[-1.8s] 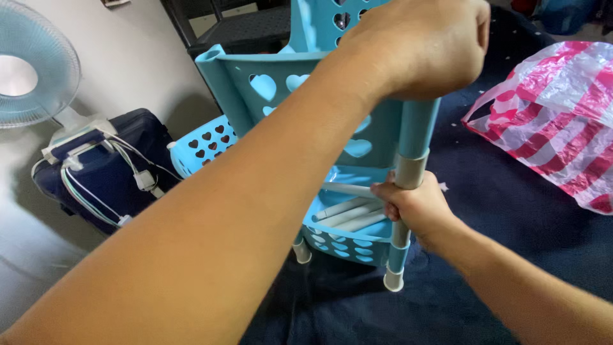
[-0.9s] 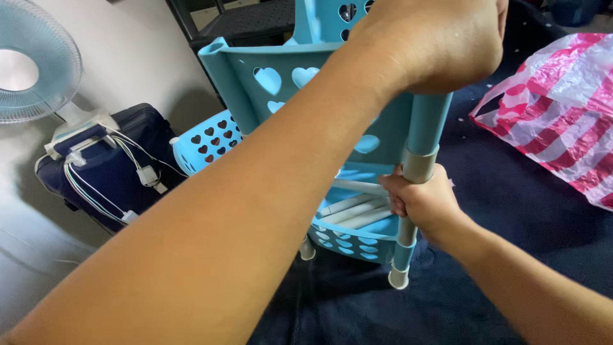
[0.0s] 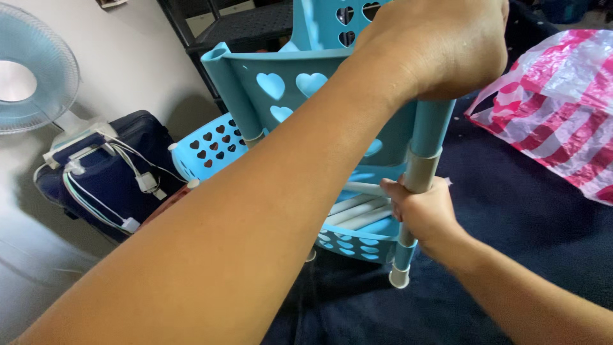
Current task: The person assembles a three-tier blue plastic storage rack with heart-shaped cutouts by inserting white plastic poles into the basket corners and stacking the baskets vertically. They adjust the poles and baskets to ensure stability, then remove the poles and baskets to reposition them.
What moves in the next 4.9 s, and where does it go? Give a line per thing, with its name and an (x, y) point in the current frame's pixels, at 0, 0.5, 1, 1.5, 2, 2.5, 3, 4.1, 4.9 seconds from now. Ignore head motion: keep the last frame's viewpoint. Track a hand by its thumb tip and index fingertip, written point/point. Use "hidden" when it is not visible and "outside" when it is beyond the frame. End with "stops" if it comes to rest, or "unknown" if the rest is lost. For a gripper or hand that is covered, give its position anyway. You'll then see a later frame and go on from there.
blue plastic basket rack: (369, 158) (366, 155) (365, 154) (356, 145) (360, 148) (363, 151) (361, 154) (364, 147) (366, 155)
left hand: (471, 47)/(486, 45) (471, 39)/(489, 40) (467, 46)/(483, 43) (445, 54)/(473, 13) (450, 39)/outside (435, 48)/(421, 49) (429, 52)/(429, 48) (425, 42)/(427, 35) (438, 52)/(429, 45)
right hand: (382, 185)/(397, 198) (382, 188)/(405, 192) (383, 169)/(392, 184) (387, 214)/(393, 212) (373, 186)/(385, 202) (404, 216)/(377, 217) (375, 199)/(385, 207) (378, 182)/(390, 189) (375, 201)/(396, 207)

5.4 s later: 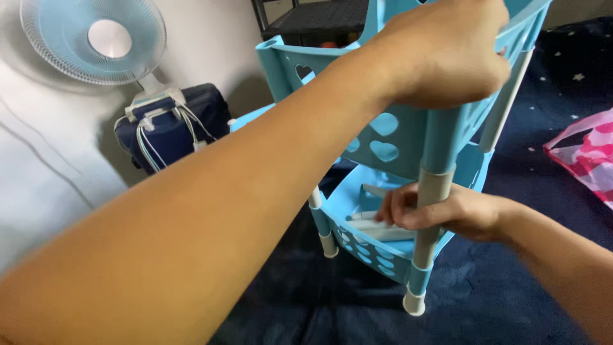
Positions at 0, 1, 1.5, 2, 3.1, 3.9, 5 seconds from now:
blue plastic basket rack: (388, 155) (470, 144) (419, 134) (419, 119) (408, 147) stops
white plastic pole: (430, 218) (362, 174) (321, 163) (311, 144) (321, 182) stops
white plastic pole: (506, 102) (506, 102) (506, 102) (532, 181) (476, 219) (482, 217) (482, 218)
left hand: (478, 67)/(469, 67) (444, 41)/(468, 19) (333, 66)/(338, 2) (325, 113)/(318, 87) outside/(524, 7) (572, 58)/(491, 53) (579, 45)/(511, 17)
right hand: (394, 214)/(409, 217) (336, 163)/(346, 163) (567, 156)/(603, 127) (549, 137)/(584, 118) (463, 189)/(472, 181) (441, 191)/(450, 202) (444, 177)/(460, 192)

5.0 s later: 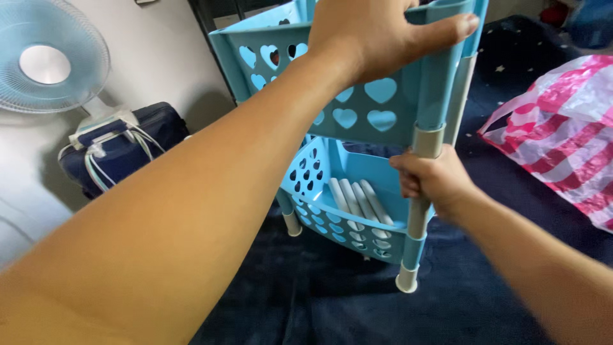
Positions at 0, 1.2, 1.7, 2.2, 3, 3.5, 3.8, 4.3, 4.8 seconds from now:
left hand: (473, 30)/(426, 13) (457, 20)/(420, 24) (456, 19)/(424, 27) (466, 26)/(430, 30) (453, 24)/(421, 21) (447, 14)/(413, 20) (463, 22)/(425, 27) (464, 24)/(426, 20) (453, 37)/(423, 9)
right hand: (395, 160)/(410, 171) (390, 177)/(404, 184) (403, 183)/(390, 179) (396, 164)/(402, 177) (391, 158)/(402, 174) (399, 162)/(416, 176) (397, 155)/(404, 169) (394, 168)/(418, 178) (390, 168)/(410, 176)

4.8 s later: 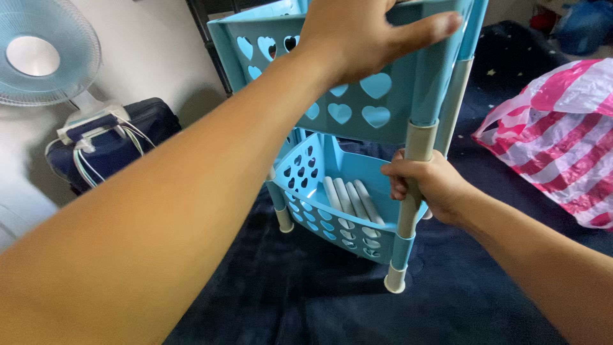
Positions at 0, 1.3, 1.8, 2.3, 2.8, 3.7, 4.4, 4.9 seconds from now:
blue plastic basket rack: (347, 132) (317, 123) (322, 119) (332, 124) (344, 134) (355, 136) (354, 142) (353, 134)
left hand: (447, 34)/(418, 7) (457, 80)/outside (469, 60)/outside (471, 67)/outside (470, 60)/outside (464, 66)/(434, 25) (470, 68)/(427, 58) (472, 71)/(435, 30)
right hand: (382, 166)/(402, 174) (391, 146)/(393, 156) (387, 152)/(394, 160) (389, 153)/(397, 160) (385, 177)/(395, 180) (390, 191)/(383, 182) (389, 207)/(394, 197) (388, 189)/(394, 185)

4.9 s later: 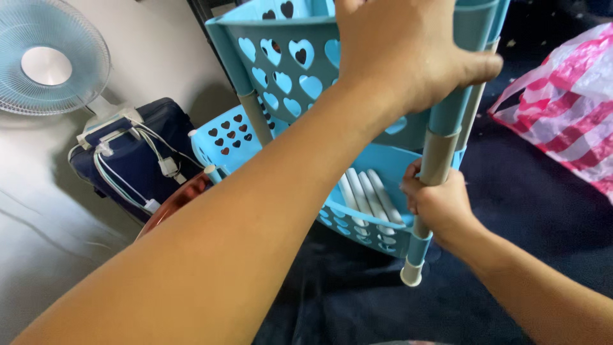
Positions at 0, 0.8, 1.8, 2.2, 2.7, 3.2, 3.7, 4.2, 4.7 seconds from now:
left hand: (493, 66)/(451, 22) (488, 69)/(447, 21) (478, 72)/(438, 24) (489, 82)/(442, 25) (497, 83)/(448, 31) (493, 73)/(450, 20) (496, 70)/(452, 22) (504, 72)/(459, 9) (496, 75)/(452, 32)
right hand: (401, 187)/(407, 183) (401, 187)/(411, 185) (403, 193)/(392, 188) (394, 177)/(419, 182) (394, 167)/(411, 176) (410, 207)/(422, 207) (399, 183)/(411, 193) (415, 193)/(427, 195) (396, 177)/(423, 183)

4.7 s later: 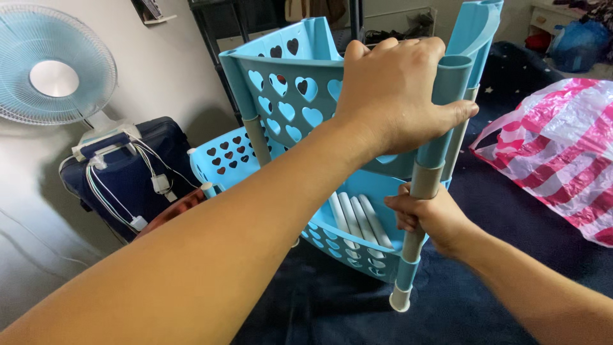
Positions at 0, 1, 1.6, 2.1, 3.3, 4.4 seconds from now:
blue plastic basket rack: (359, 163) (424, 146) (403, 144) (399, 150) stops
white plastic pole: (419, 213) (339, 189) (311, 175) (321, 170) (335, 191) (329, 193)
left hand: (471, 114)/(435, 76) (347, 95)/(362, 46) (305, 169)/(268, 112) (342, 181)/(327, 159) (353, 198)/(341, 175) (351, 172)/(347, 162)
right hand: (387, 201)/(412, 207) (319, 162)/(333, 174) (426, 181)/(425, 179) (466, 170)/(481, 159) (524, 156)/(561, 137) (339, 219)/(341, 207)

